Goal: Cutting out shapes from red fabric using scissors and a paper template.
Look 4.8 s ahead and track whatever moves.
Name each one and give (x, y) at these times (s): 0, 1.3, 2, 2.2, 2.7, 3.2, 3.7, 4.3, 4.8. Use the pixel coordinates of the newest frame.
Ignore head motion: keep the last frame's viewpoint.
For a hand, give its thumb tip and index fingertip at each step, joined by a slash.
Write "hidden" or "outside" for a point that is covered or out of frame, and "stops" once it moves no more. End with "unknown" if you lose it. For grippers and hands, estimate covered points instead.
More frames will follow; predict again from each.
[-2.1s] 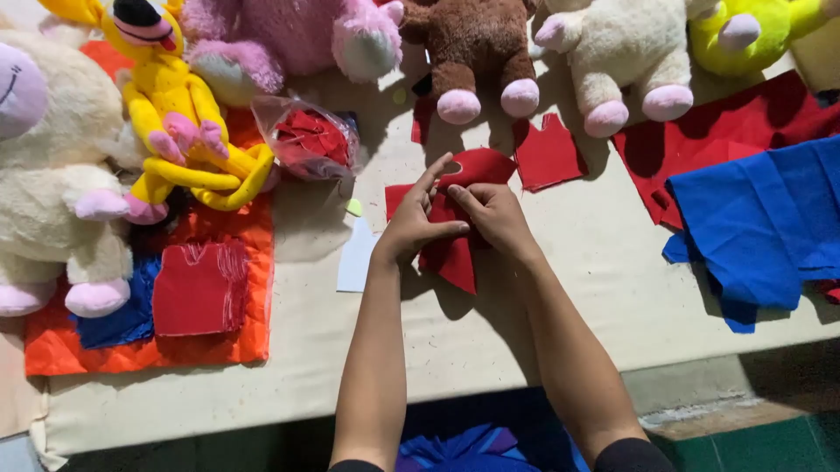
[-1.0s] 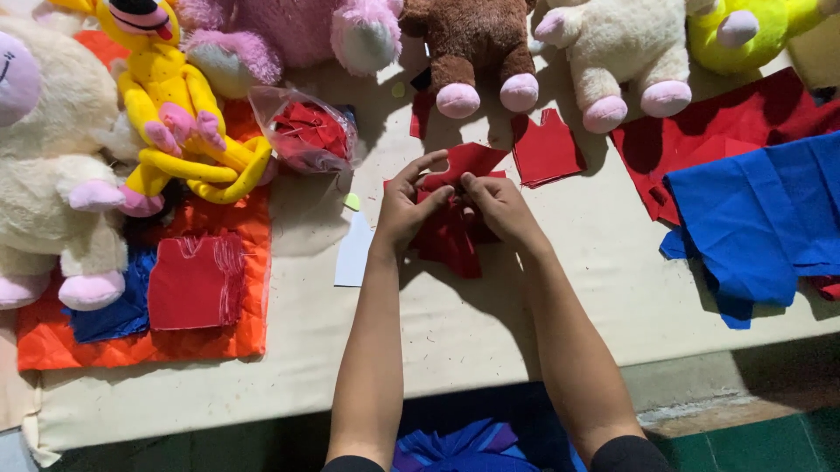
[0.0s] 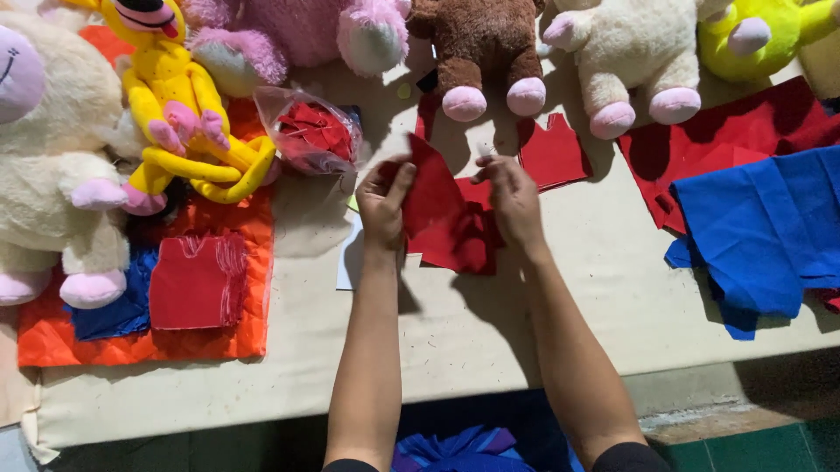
red vest-shaped fabric cutout: (428, 190) (455, 228) (455, 222) (451, 211) (450, 202) (438, 180) (451, 179) (451, 177) (461, 217)
thread snips: (487, 156) (481, 180) (488, 166) (487, 170) (497, 174) (496, 170) (510, 165) (508, 160) (496, 176)
left hand: (414, 167)/(410, 157) (465, 200)/(471, 200) (459, 191)/(463, 193) (449, 179)/(452, 180) (407, 156)/(434, 157) (419, 162)/(428, 168) (388, 155)/(448, 164) (435, 172)/(445, 164) (400, 168)/(460, 197)
right hand: (490, 164)/(478, 177) (484, 175)/(481, 196) (498, 164)/(482, 179) (482, 174)/(480, 190) (467, 184)/(480, 191) (470, 180)/(473, 180) (485, 174)/(488, 171) (485, 168)/(489, 158) (480, 189)/(487, 192)

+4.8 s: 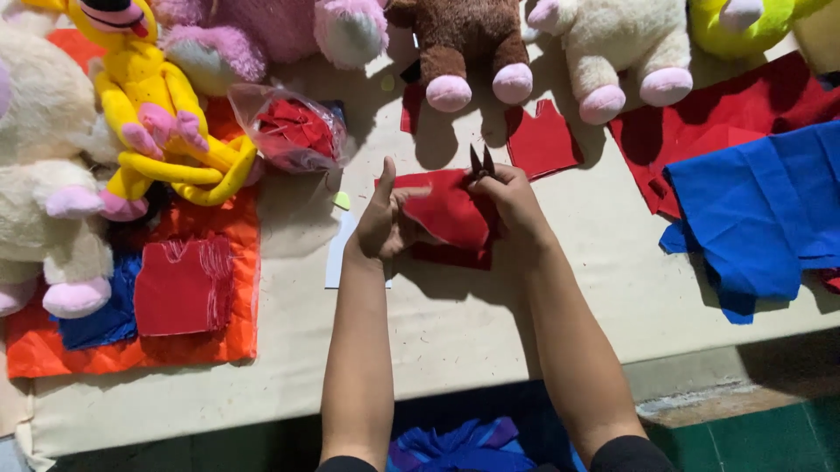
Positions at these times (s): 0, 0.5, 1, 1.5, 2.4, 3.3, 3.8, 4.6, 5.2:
red vest-shaped fabric cutout: (448, 210) (414, 169) (440, 173) (420, 181) (437, 164) (419, 177) (528, 136) (530, 133) (534, 115)
thread snips: (482, 167) (492, 151) (500, 151) (468, 196) (505, 163) (489, 171) (577, 121) (561, 128) (522, 128)
left hand: (383, 163)/(446, 190) (412, 164)/(414, 146) (403, 165)/(430, 147) (378, 159)/(428, 160) (409, 170)/(430, 160) (399, 156)/(430, 155) (392, 150)/(447, 156) (408, 150)/(447, 156) (414, 150)/(448, 156)
right hand: (466, 180)/(473, 184) (470, 161)/(469, 152) (481, 164)/(485, 165) (448, 192)/(446, 186) (468, 164)/(478, 160) (459, 166)/(461, 153) (556, 120)/(559, 124) (549, 134)/(570, 111) (511, 138)/(532, 122)

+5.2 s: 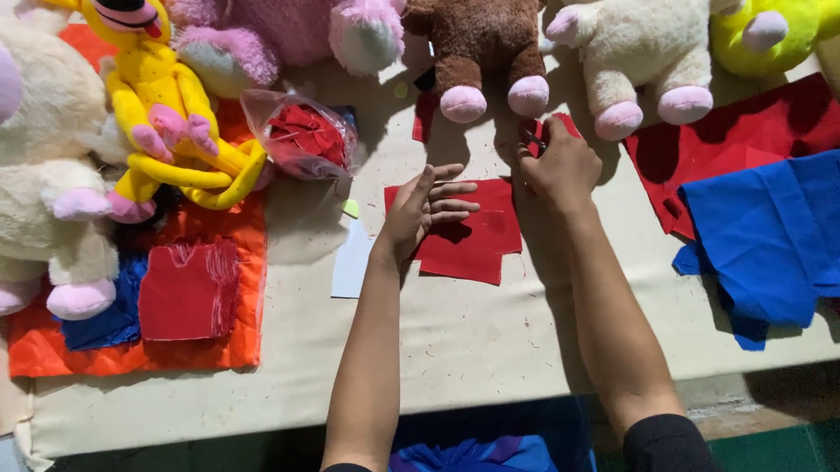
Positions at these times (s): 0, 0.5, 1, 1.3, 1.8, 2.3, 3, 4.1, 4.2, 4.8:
red vest-shaped fabric cutout: (551, 134) (536, 139) (542, 153) (554, 148) (575, 164) stops
small red fabric rectangle: (463, 246) (463, 246) (463, 246) (463, 246) (458, 243) (462, 215) (512, 142) (469, 218) (467, 221) (497, 202)
thread snips: (535, 142) (532, 136) (539, 157) (531, 169) (487, 212) (504, 194) (558, 169) (500, 197) (507, 194) (503, 159)
white paper vest template: (352, 262) (352, 262) (352, 262) (352, 262) (352, 262) (352, 262) (352, 262) (352, 262) (352, 262) (403, 242)
left hand: (426, 163)/(460, 168) (431, 166)/(460, 168) (437, 169)/(461, 167) (438, 170)/(449, 157) (439, 175)/(439, 168) (449, 180)/(447, 159) (489, 216)/(464, 180) (434, 196)/(411, 159) (405, 224)/(368, 191) (408, 250)/(359, 195)
right hand: (523, 151)/(545, 135) (530, 149)/(544, 128) (532, 171)/(541, 131) (529, 172)/(538, 130) (489, 223)/(487, 208) (497, 195)/(494, 182) (554, 148)/(549, 145) (487, 214)/(500, 204) (492, 201)/(505, 193) (514, 180)/(507, 146)

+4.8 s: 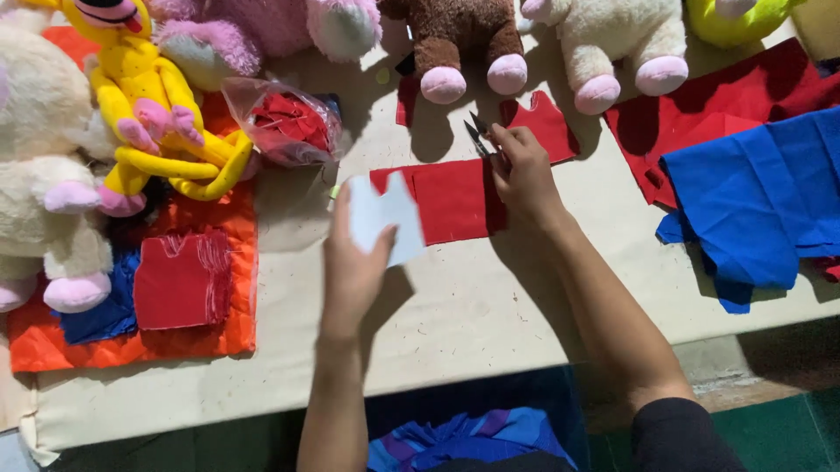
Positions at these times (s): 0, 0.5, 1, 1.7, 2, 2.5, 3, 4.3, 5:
white paper vest template: (387, 220) (443, 191) (451, 193) stops
left hand: (393, 228)/(343, 177) (482, 230)/(455, 187) (517, 257)/(482, 210) (515, 258)/(485, 217) (514, 259)/(483, 216) (514, 258)/(482, 215) (510, 257)/(479, 216) (508, 256)/(479, 216) (473, 215)/(475, 188)
right hand: (497, 159)/(489, 125) (488, 157)/(483, 143) (494, 145)/(495, 132) (517, 128)/(517, 123) (515, 130)/(516, 125) (511, 130)/(511, 127) (511, 131)/(511, 126) (508, 133)/(508, 128) (501, 138)/(502, 135)

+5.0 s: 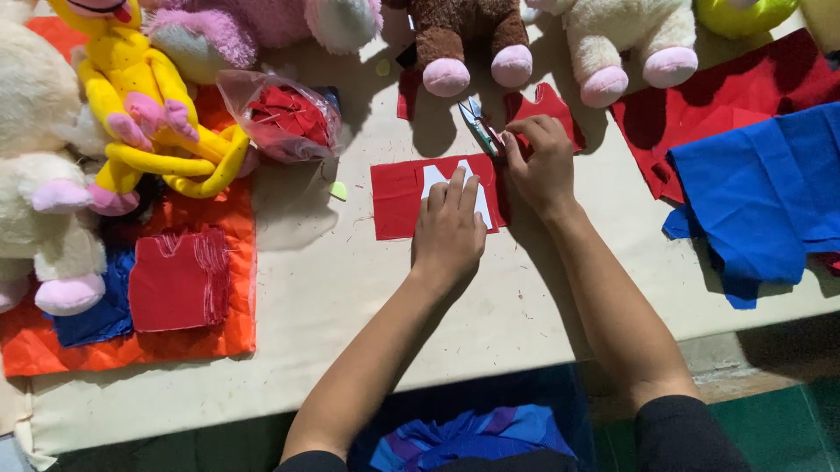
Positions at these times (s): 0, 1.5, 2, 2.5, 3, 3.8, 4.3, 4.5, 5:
left hand: (476, 212)/(478, 184) (475, 224)/(477, 195) (478, 235)/(477, 201) (480, 236)/(477, 201) (481, 234)/(477, 201) (466, 219)/(467, 194) stops
right hand: (505, 133)/(505, 129) (482, 159)/(488, 133) stops

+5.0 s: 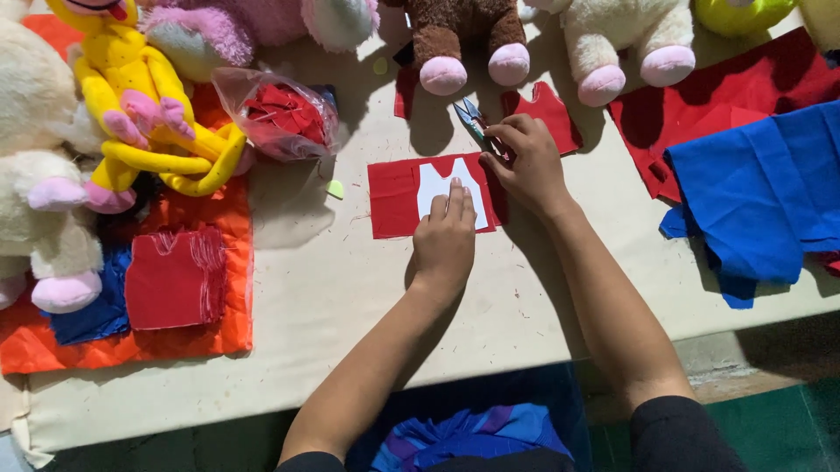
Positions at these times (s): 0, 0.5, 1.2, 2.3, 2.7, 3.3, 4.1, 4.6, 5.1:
white paper vest template: (451, 190) (425, 207) (443, 199) (436, 207) (437, 201) (441, 195) (446, 192) (440, 198) (442, 205)
yellow-green tailor's chalk: (335, 189) (335, 189) (395, 155) hidden hidden hidden hidden hidden hidden
left hand: (471, 218)/(466, 198) (463, 207)/(450, 205) (469, 234)/(461, 218) (434, 251)/(451, 254) (441, 249)/(450, 253) (450, 244)/(448, 249) (461, 228)/(457, 237) (451, 247)/(448, 254) (441, 259)/(450, 265)
right hand: (484, 155)/(485, 135) (389, 180)/(382, 167) (394, 169)/(386, 152) (415, 182)/(409, 186) (416, 171)/(414, 178) (415, 163)/(411, 167) (424, 149)/(417, 146) (423, 176)/(419, 176) (423, 188)/(418, 196)

